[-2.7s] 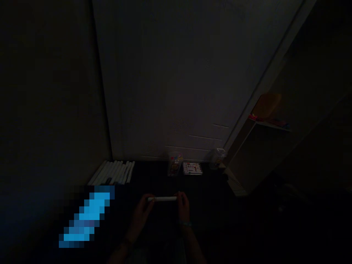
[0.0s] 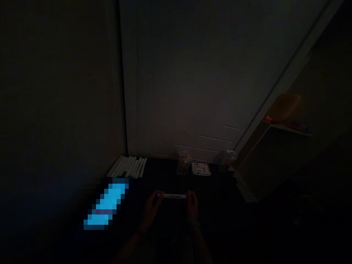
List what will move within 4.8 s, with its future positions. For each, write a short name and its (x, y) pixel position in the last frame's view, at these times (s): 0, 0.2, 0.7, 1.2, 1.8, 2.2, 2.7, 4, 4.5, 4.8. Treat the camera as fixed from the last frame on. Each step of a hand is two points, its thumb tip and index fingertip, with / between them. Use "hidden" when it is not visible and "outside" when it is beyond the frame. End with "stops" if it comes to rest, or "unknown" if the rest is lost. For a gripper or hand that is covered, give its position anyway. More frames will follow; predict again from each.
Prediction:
right hand: (189, 194)/(186, 197) (188, 194)/(186, 193) (188, 195)/(185, 197) (188, 194)/(185, 196) (189, 194)/(186, 193) (189, 195)/(187, 193) (188, 195)/(187, 192) (179, 200)/(172, 202) (178, 200)/(175, 193) (185, 194)/(181, 194)

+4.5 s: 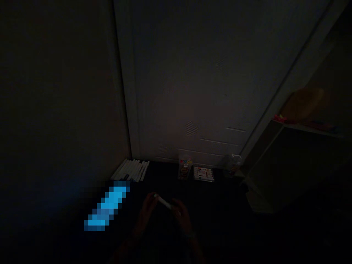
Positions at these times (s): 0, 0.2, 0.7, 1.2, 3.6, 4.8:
white marker pen: (164, 202) (169, 201) (171, 200) (172, 200) (175, 200) (177, 200)
right hand: (175, 207)/(173, 200) (183, 201)/(179, 200) (187, 200)/(184, 198) (189, 201)/(186, 198) unknown

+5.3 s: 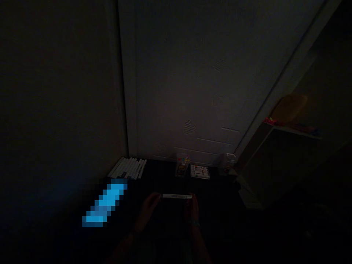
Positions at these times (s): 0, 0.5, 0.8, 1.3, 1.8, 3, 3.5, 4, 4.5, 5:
white marker pen: (177, 197) (209, 159) (203, 151) (203, 148) (195, 149) hidden hidden hidden hidden hidden
left hand: (160, 197)/(162, 195) (159, 195)/(162, 196) (160, 196)/(163, 196) (160, 195)/(163, 196) (160, 196)/(162, 196) (159, 195)/(162, 195) (160, 196)/(162, 195) (163, 200)/(163, 199) (156, 181)/(157, 179) (151, 179)/(147, 172)

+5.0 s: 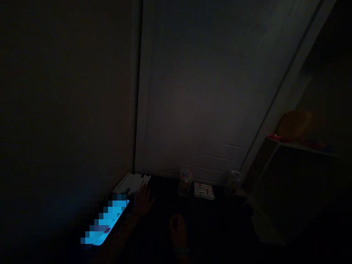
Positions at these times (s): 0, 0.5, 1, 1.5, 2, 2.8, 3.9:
white marker pen: (147, 183) (152, 182) (150, 184) (163, 198) (171, 207) (168, 212) (168, 216)
left hand: (155, 197)/(151, 188) (156, 194)/(156, 186) (153, 194)/(155, 190) (152, 207)/(156, 201) (160, 211)/(164, 206) (163, 214)/(165, 212) (163, 212)/(164, 212)
right hand: (174, 218)/(172, 219) (174, 217)/(172, 217) (174, 217)/(172, 217) (176, 216)/(174, 216) (183, 213)/(182, 202) (182, 212)/(180, 211) (181, 213)/(179, 214)

